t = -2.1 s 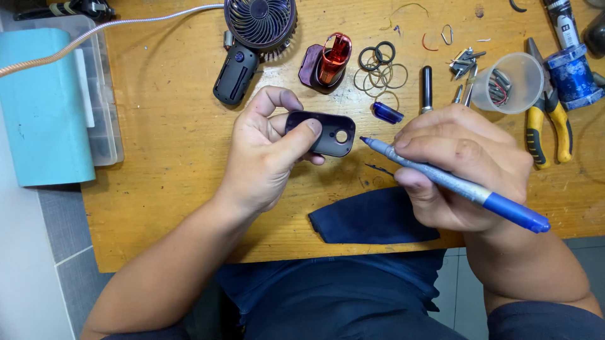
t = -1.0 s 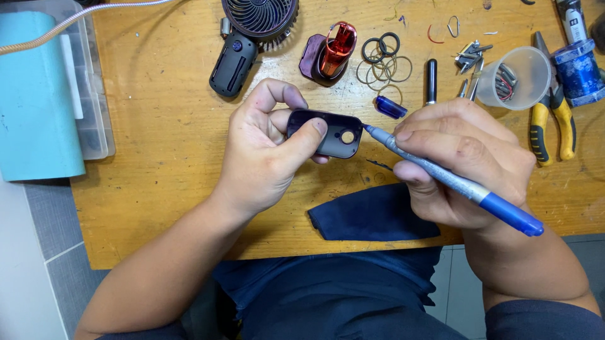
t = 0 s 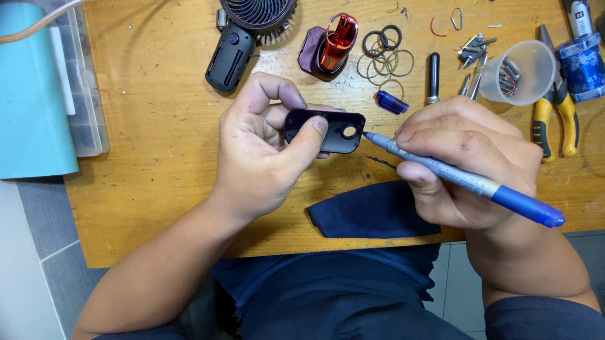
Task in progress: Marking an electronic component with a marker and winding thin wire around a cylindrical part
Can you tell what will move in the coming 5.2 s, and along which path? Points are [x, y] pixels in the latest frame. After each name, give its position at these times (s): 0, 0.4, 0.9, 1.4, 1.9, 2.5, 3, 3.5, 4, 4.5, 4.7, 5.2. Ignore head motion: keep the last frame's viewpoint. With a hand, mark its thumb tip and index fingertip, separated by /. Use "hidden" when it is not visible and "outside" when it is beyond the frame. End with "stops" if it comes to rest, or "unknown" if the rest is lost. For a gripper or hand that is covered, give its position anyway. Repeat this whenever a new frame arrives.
dark purple plastic cover with a round hole: [328, 132] [331, 134] [330, 134] [331, 135] [329, 133] [330, 134] [331, 135] [333, 135] [331, 118] [336, 124] [334, 125] [352, 128]
blue and grey marker pen: [463, 178] [465, 178] [455, 183] [451, 183] [455, 181] [465, 179] [480, 173] [467, 174] [491, 167] [458, 160] [425, 131] [431, 112]
left hand: [322, 120]/[297, 108] [325, 124]/[301, 112] [324, 124]/[301, 112] [325, 123]/[302, 111] [322, 122]/[299, 110] [325, 124]/[301, 110] [326, 125]/[302, 111] [327, 125]/[305, 113] [326, 118]/[312, 104] [335, 128]/[337, 83] [334, 128]/[332, 91] [351, 180]/[348, 79]
right hand: [401, 166]/[399, 142] [401, 167]/[399, 143] [391, 170]/[393, 146] [390, 168]/[393, 143] [392, 172]/[393, 148] [401, 168]/[397, 151] [413, 164]/[409, 142] [402, 167]/[400, 142] [434, 158]/[426, 133] [414, 158]/[404, 129] [366, 177]/[385, 133] [365, 175]/[401, 120]

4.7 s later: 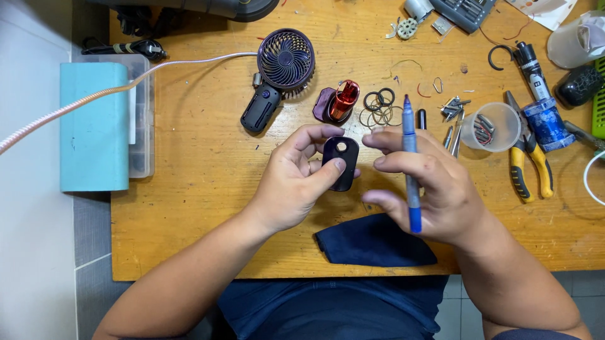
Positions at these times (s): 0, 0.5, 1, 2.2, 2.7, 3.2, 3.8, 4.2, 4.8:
dark purple plastic cover with a round hole: [342, 161] [356, 161] [362, 166] [366, 173] [366, 173] [368, 180] stops
blue and grey marker pen: [411, 164] [416, 151] [455, 155] [438, 198] [439, 197] [492, 174] [463, 195] [463, 196] [467, 199]
left hand: [342, 162]/[341, 135] [355, 201]/[353, 125] [362, 205]/[355, 131] [370, 205]/[354, 143] [367, 205]/[356, 145] [369, 218]/[357, 150] [371, 214]/[360, 155] stops
right hand: [367, 200]/[381, 165] [366, 200]/[393, 156] [425, 171]/[429, 139] [403, 191]/[398, 165] [403, 192]/[398, 166] [439, 172]/[438, 154] [407, 187]/[409, 166] stops

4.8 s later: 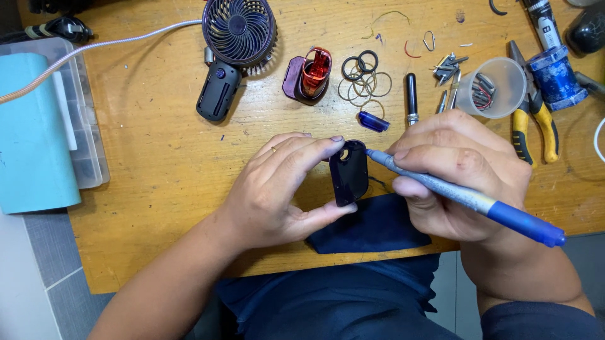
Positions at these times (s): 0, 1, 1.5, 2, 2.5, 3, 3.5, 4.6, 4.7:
blue and grey marker pen: [463, 195] [434, 206] [441, 206] [447, 203] [459, 202] stops
right hand: [395, 182]/[397, 159] [381, 194]/[380, 166] [383, 196]/[383, 167] [385, 193]/[384, 166] [393, 185]/[393, 162] stops

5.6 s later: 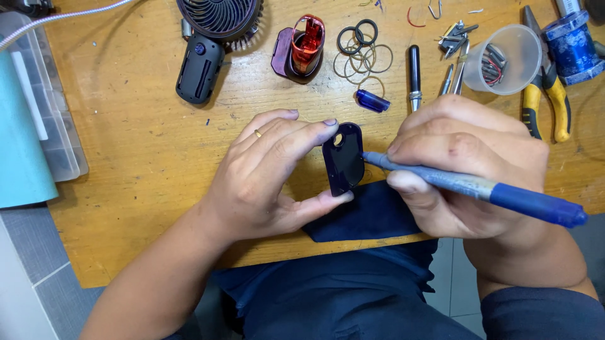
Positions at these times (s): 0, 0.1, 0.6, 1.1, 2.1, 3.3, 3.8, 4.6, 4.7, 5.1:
dark purple plastic cover with a round hole: [343, 159] [343, 159] [345, 160] [345, 159] [344, 162] [344, 162] [336, 151] stops
blue and grey marker pen: [472, 186] [487, 189] [483, 179] [467, 176] [470, 184] [465, 186] [463, 199] [464, 213] [467, 209] [465, 205]
left hand: [348, 196]/[328, 130] [350, 196]/[326, 129] [350, 196]/[329, 129] [349, 201]/[328, 130] [350, 200]/[329, 134] [347, 198]/[328, 132] [348, 190]/[315, 120] [348, 191]/[313, 114] stops
right hand: [392, 179]/[391, 157] [399, 174]/[399, 148] [403, 171]/[400, 158] [401, 177]/[396, 154] [395, 179]/[391, 159] [390, 179]/[389, 164] [383, 189]/[385, 163] [384, 198]/[384, 176] [390, 194]/[390, 167] [386, 195]/[387, 177]

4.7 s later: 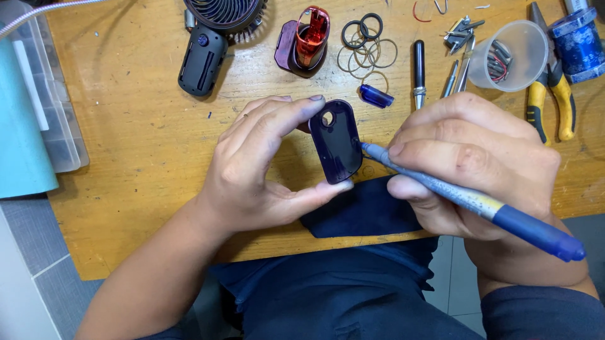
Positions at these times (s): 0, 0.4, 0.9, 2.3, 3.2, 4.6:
blue and grey marker pen: [471, 199] [469, 196] [470, 199] [469, 221] [471, 209] [471, 211]
left hand: [350, 183]/[314, 105] [349, 182]/[316, 105] [346, 182]/[309, 101] [348, 178]/[292, 103] [346, 176]/[293, 116] [350, 183]/[299, 113]
right hand: [393, 184]/[392, 158] [389, 186]/[389, 168] [388, 188]/[389, 168] [392, 203]/[391, 182] [391, 191]/[395, 164] [391, 196]/[393, 165]

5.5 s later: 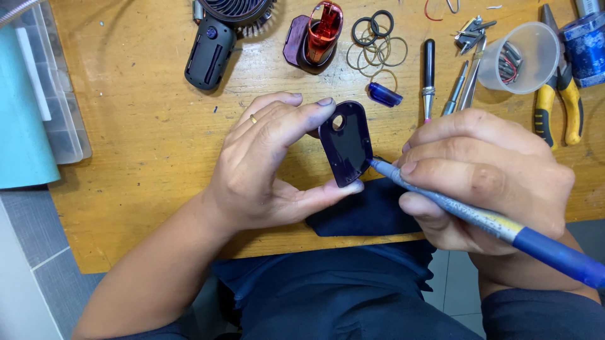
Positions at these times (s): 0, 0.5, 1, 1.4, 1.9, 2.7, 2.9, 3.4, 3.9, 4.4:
blue and grey marker pen: [490, 221] [481, 214] [441, 223] [425, 219] [415, 202] [483, 154] [482, 155] [486, 188] [484, 202] [481, 205]
left hand: [360, 185]/[323, 113] [360, 185]/[324, 111] [359, 173]/[317, 107] [358, 169]/[317, 106] [355, 159]/[322, 110] [356, 175]/[342, 125] [354, 178]/[343, 125] [352, 183]/[321, 97] [349, 183]/[326, 98] [347, 182]/[326, 99]
right hand: [407, 200]/[405, 171] [397, 195]/[399, 166] [379, 193]/[395, 166] [371, 190]/[386, 167] [371, 175]/[381, 155] [408, 152]/[407, 138] [408, 155]/[402, 141] [404, 180]/[404, 153] [403, 197]/[398, 169] [401, 199]/[396, 171]

